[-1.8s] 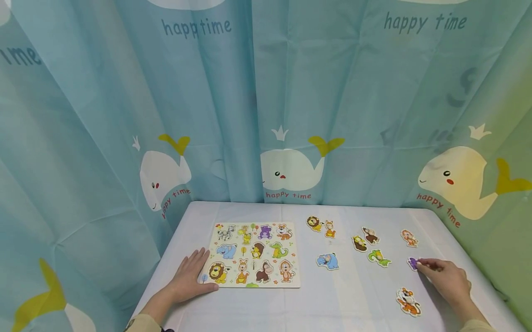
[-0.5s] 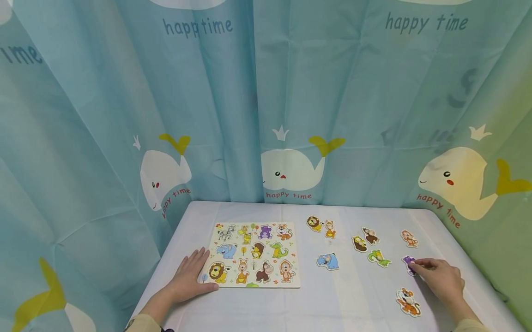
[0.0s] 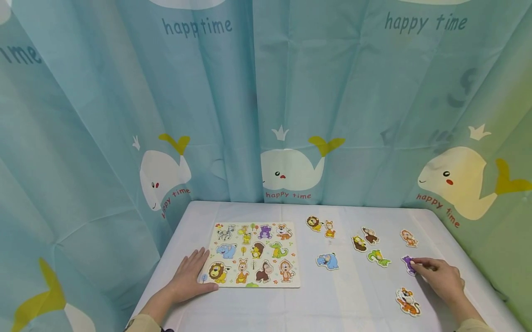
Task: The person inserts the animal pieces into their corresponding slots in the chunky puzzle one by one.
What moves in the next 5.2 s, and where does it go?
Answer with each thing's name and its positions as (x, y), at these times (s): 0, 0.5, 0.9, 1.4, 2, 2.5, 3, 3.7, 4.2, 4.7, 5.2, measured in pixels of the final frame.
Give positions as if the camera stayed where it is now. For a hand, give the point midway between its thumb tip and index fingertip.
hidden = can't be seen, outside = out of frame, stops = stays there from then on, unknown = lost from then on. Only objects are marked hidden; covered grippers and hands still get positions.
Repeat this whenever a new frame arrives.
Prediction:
purple hippo puzzle piece: (410, 264) (410, 264) (410, 264) (406, 261) (370, 236) (327, 228) (302, 226) (283, 228) (268, 231) (265, 232) (264, 232)
right hand: (415, 262) (416, 262) (415, 262) (413, 258) (374, 238) (331, 229) (304, 227) (283, 229) (273, 231) (268, 233) (266, 233)

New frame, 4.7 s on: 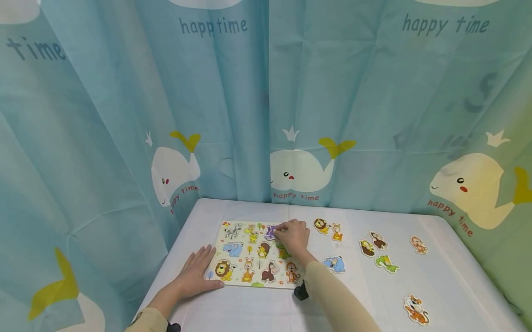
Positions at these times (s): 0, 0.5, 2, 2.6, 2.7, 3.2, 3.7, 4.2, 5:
right hand: (274, 233) (273, 233) (271, 232) (272, 232) (272, 232) (275, 225) (288, 215) (309, 220) (363, 221)

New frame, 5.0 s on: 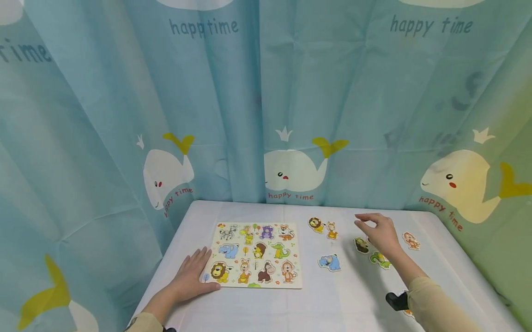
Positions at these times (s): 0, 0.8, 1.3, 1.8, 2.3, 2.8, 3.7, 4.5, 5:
orange tiger puzzle piece: (409, 303) (409, 303) (409, 303) (409, 303) (409, 303) (409, 303) (408, 303) (408, 303) (399, 281)
right hand: (357, 219) (385, 238) (398, 265) (409, 294) (413, 305) (411, 304) (410, 304) (410, 304) (401, 283)

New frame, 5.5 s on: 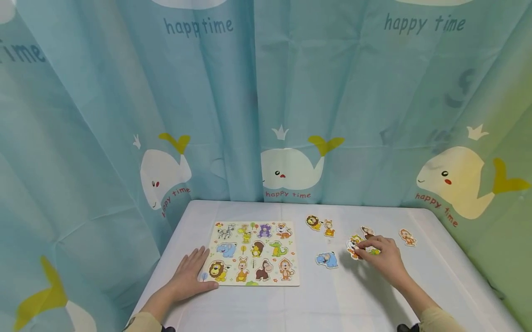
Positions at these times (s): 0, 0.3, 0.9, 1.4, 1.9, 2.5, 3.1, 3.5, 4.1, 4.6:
orange tiger puzzle piece: (355, 248) (335, 241) (319, 233) (307, 229) (293, 230) (286, 230) stops
right hand: (357, 251) (339, 243) (320, 234) (307, 230) (294, 230) (288, 231) (284, 232) stops

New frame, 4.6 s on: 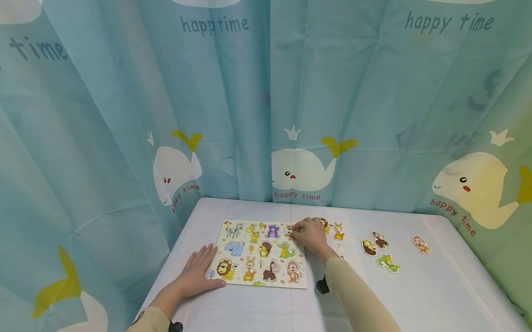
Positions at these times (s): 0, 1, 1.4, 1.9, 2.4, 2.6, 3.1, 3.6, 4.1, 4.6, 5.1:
right hand: (291, 234) (291, 234) (296, 229) (309, 224) (323, 242) (330, 250) (337, 262) stops

